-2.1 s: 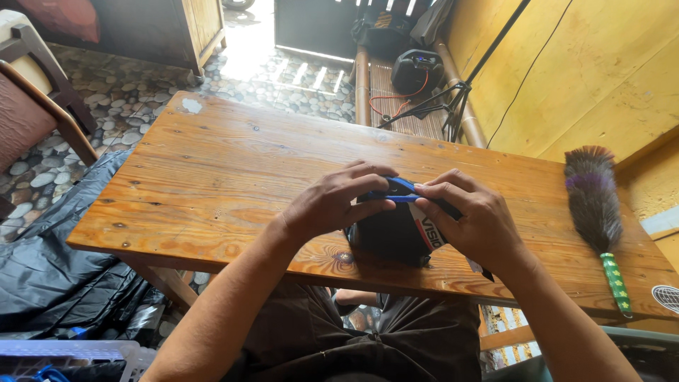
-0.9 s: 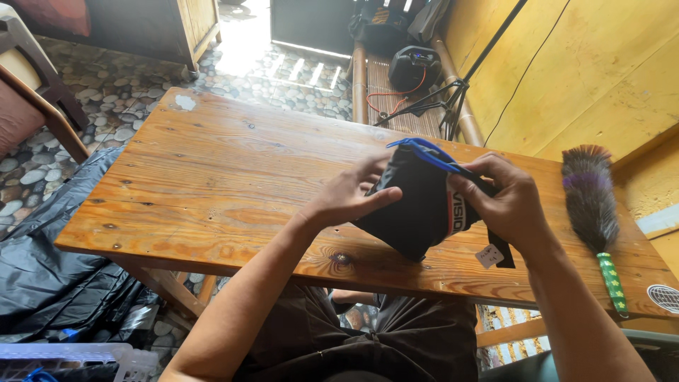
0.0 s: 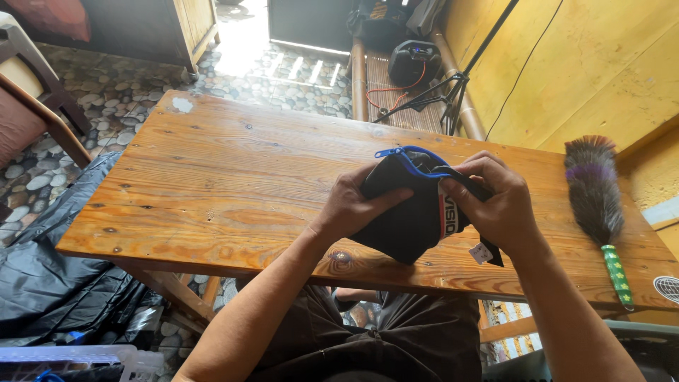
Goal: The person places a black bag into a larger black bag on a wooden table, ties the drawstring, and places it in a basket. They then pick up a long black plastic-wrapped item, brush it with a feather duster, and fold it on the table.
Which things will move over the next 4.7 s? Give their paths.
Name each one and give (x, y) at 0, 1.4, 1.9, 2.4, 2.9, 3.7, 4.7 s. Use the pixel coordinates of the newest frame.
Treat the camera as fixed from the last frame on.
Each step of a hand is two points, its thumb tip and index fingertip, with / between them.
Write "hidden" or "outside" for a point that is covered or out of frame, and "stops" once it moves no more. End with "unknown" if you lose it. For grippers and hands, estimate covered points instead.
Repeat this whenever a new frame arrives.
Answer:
black pouch with blue zipper: (412, 208) (391, 219) (384, 222) (382, 222) (383, 221) (380, 224) (378, 222)
left hand: (416, 192)/(402, 182) (396, 185)/(390, 177) (384, 188)/(377, 183) (381, 188)/(387, 170) (381, 195)/(386, 182) (382, 195)/(375, 187) (377, 193)/(377, 167)
right hand: (444, 182)/(450, 172) (422, 195)/(432, 186) (413, 194)/(421, 193) (417, 193)/(423, 193) (415, 194)/(423, 194) (400, 201)/(395, 174) (403, 194)/(400, 186)

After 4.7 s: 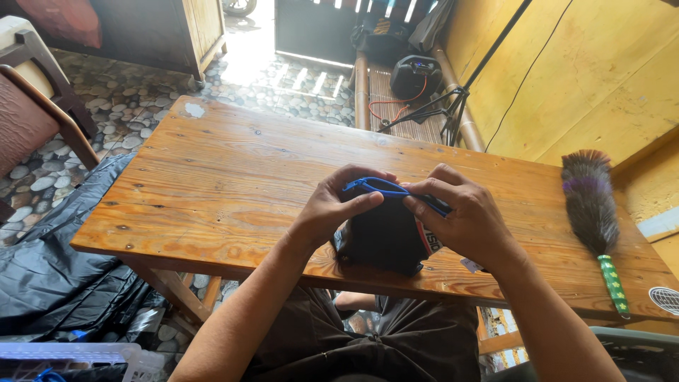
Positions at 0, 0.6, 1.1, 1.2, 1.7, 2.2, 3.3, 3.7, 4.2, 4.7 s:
black pouch with blue zipper: (384, 226) (383, 229) (386, 239) (384, 241) (384, 238) (381, 240) (385, 232) (383, 231) (376, 213) (364, 213)
left hand: (384, 197)/(385, 173) (396, 194)/(391, 182) (379, 198)/(371, 187) (371, 198)/(365, 188) (383, 193)/(377, 184) (365, 186)/(374, 179) (361, 187)/(368, 175) (358, 179)/(362, 178) (347, 166)/(353, 168) (348, 189)/(342, 160)
right hand: (409, 199)/(406, 192) (399, 194)/(403, 165) (354, 197)/(352, 178) (353, 190)/(348, 173) (359, 174)/(367, 173) (367, 169)/(374, 171) (381, 165)/(383, 174) (383, 170)/(389, 178) (398, 166)/(401, 174) (392, 198)/(389, 176)

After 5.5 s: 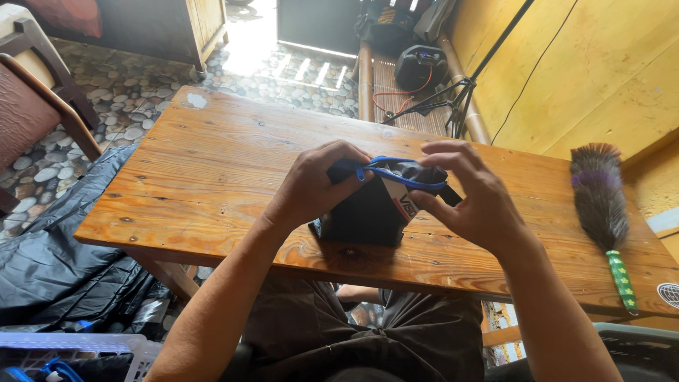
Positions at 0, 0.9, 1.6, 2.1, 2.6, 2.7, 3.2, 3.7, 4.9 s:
black pouch with blue zipper: (371, 206) (374, 208) (374, 209) (381, 217) (380, 214) (378, 214) (382, 215) stops
left hand: (368, 176)/(370, 162) (369, 177)/(370, 165) (367, 185)/(368, 170) (395, 201)/(398, 182) (395, 187)/(393, 182) (395, 188)/(391, 184) (398, 190)/(390, 187) (398, 193)/(391, 184) (398, 199)/(393, 183)
right hand: (408, 197)/(416, 161) (412, 187)/(415, 174) (410, 188)/(412, 178) (410, 193)/(413, 185) (415, 189)/(431, 176) (419, 193)/(433, 181) (423, 200)/(427, 195) (424, 192)/(433, 154) (422, 191)/(420, 178)

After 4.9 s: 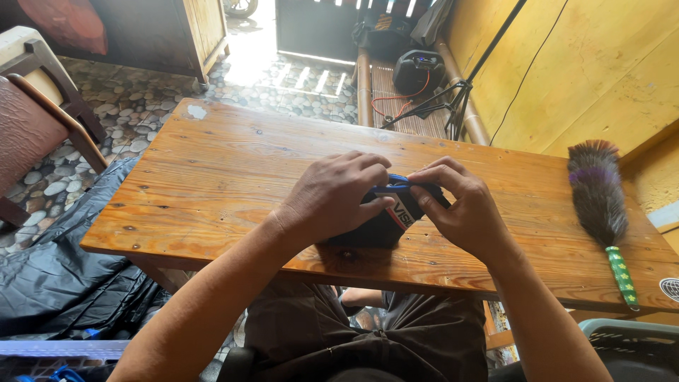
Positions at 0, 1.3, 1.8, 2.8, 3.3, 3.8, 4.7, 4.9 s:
black pouch with blue zipper: (373, 221) (371, 217) (366, 216) (363, 216) stops
left hand: (389, 201)/(384, 185) (380, 188)/(376, 185) (377, 188)/(376, 179) (363, 187)/(364, 177) (329, 181)/(338, 180) (331, 175)/(336, 178) (326, 175)/(344, 176) (330, 171)/(350, 173)
right hand: (414, 192)/(410, 179) (394, 191)/(394, 182) (390, 193)/(385, 179) (375, 186)/(370, 174) stops

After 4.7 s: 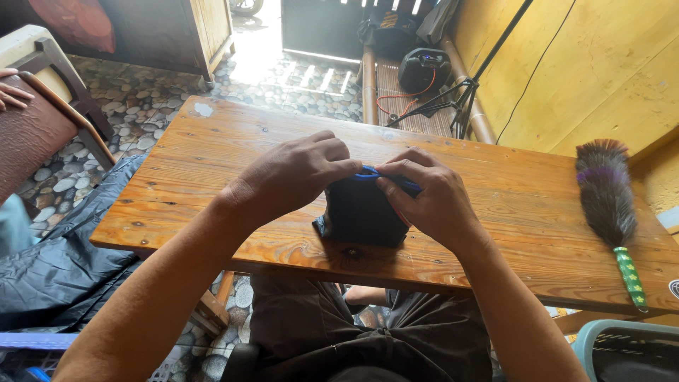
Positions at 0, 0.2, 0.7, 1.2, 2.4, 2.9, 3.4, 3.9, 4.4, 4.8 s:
black pouch with blue zipper: (366, 210) (366, 210) (366, 211) (368, 213) (373, 210) (374, 212) (372, 211) (375, 213) (380, 218) (381, 216)
left hand: (332, 172)/(350, 173) (336, 168)/(355, 171) (369, 170)/(375, 175) (387, 170)/(390, 169) (386, 167)/(389, 167) (387, 166)/(393, 168) (394, 167)/(406, 167) (395, 197)/(392, 162) (409, 195)/(396, 170) (400, 182)/(401, 161)
right hand: (381, 183)/(378, 172) (381, 183)/(377, 173) (379, 186)/(377, 177) (389, 184)/(399, 153) (406, 184)/(403, 174) (404, 184)/(403, 175) (398, 184)/(403, 155) (404, 182)/(413, 165) (417, 188)/(419, 173) (422, 186)/(423, 174)

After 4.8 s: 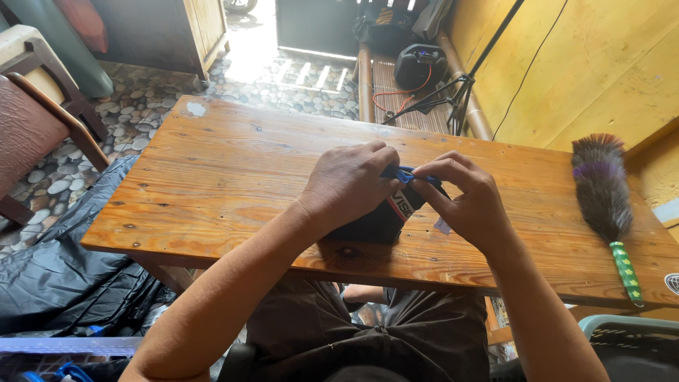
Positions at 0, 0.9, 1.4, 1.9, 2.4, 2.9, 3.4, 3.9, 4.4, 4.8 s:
black pouch with blue zipper: (375, 215) (375, 214) (375, 215) (374, 213) (369, 207) (397, 175) (401, 186) (404, 192) (452, 227) (558, 296)
left hand: (393, 180)/(394, 159) (395, 178)/(396, 160) (393, 179)/(391, 162) (393, 176)/(392, 162) (395, 171)/(391, 143) (362, 157)/(345, 159) (382, 167)/(364, 178) (379, 165)/(371, 182) (418, 215)/(407, 224) (521, 283)/(505, 279)
right hand: (415, 184)/(416, 172) (407, 177)/(411, 174) (398, 167)/(404, 176) (415, 166)/(428, 178) (397, 200)/(395, 163) (441, 173)/(438, 168) (427, 177)/(438, 167) (427, 180)/(444, 177) (480, 203)/(482, 206) (598, 274)/(593, 277)

